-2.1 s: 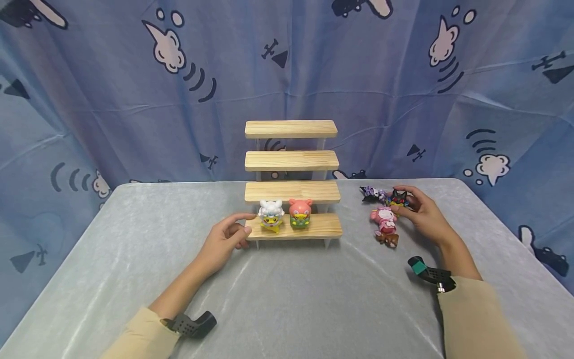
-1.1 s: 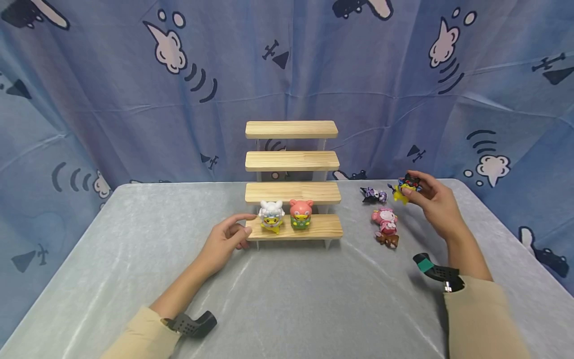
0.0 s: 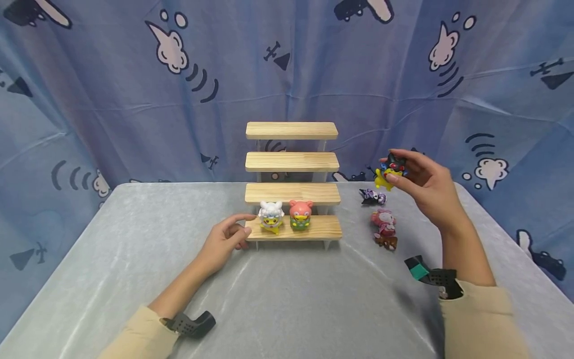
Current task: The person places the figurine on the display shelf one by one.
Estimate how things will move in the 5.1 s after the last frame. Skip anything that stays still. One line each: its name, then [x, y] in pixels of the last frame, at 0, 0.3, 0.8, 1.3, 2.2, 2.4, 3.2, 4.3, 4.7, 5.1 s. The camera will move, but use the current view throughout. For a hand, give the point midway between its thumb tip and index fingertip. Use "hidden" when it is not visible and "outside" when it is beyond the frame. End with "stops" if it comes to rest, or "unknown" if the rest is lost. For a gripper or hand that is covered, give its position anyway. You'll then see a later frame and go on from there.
black, blue and yellow Pikachu figurine: [392, 172] [377, 174] [344, 183] [329, 185] [324, 185] [320, 185] [311, 183] [279, 180] stops
right hand: [397, 166] [382, 168] [352, 178] [334, 180] [331, 180] [326, 179] [315, 180] [283, 178] [280, 178] [278, 178]

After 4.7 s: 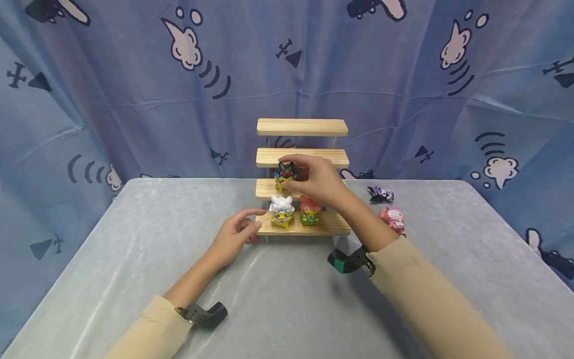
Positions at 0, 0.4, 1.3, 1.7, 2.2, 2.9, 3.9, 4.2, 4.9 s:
right hand: [291, 174] [289, 174] [356, 153] [385, 153] [383, 166] [385, 184] [384, 189] [383, 190] [388, 185]

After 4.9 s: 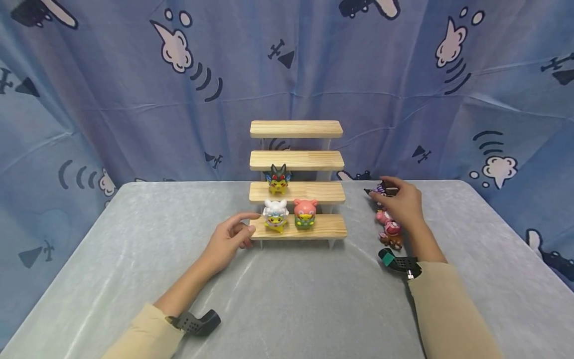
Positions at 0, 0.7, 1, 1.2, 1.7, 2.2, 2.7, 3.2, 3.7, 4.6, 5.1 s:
black and purple Kuromi figurine: [380, 192] [380, 185] [379, 179] [378, 173] [367, 164] [349, 167] [334, 177] [326, 180] [327, 180] [321, 180] [313, 179]
right hand: [385, 186] [384, 178] [384, 172] [383, 167] [374, 160] [357, 164] [342, 174] [334, 178] [334, 179] [330, 181] [321, 179]

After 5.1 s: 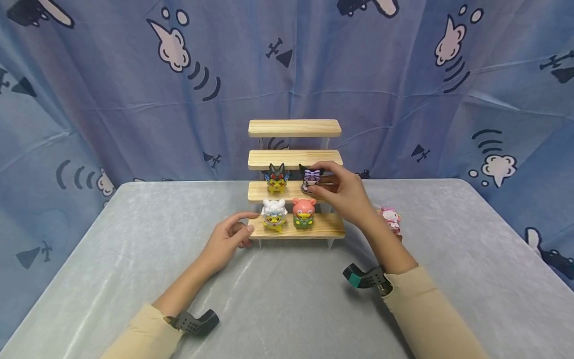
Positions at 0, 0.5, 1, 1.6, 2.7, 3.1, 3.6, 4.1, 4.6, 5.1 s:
right hand: [319, 179] [319, 180] [320, 181] [343, 168] [391, 199] [397, 205] [392, 209] [393, 211] [400, 207] [399, 208]

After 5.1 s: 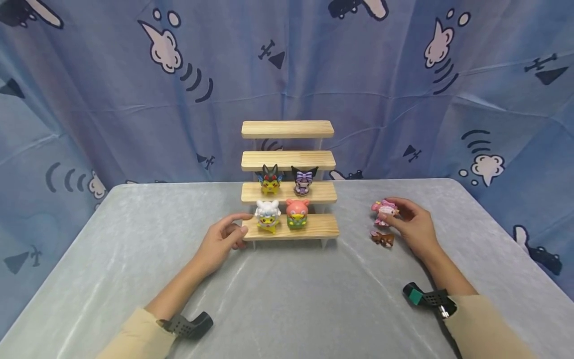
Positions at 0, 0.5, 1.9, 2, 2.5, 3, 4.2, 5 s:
pink My Melody figurine: [386, 212] [383, 213] [388, 198] [386, 195] [376, 175] [352, 152] [324, 149] [320, 150]
right hand: [392, 208] [388, 209] [393, 196] [390, 193] [381, 175] [356, 152] [332, 148] [330, 147]

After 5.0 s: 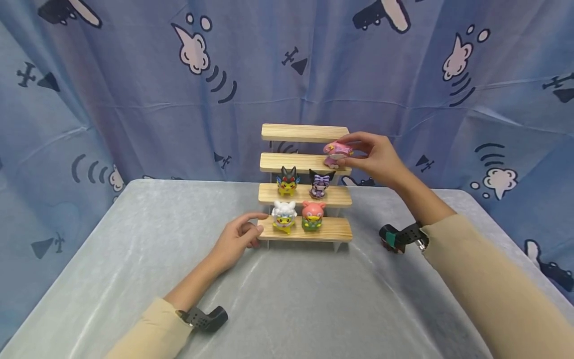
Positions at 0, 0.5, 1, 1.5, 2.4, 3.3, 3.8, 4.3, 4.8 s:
pink My Melody figurine: [337, 155] [317, 154] [296, 152] stops
right hand: [348, 152] [327, 152] [306, 151] [305, 149] [379, 189] [408, 235] [398, 244] stops

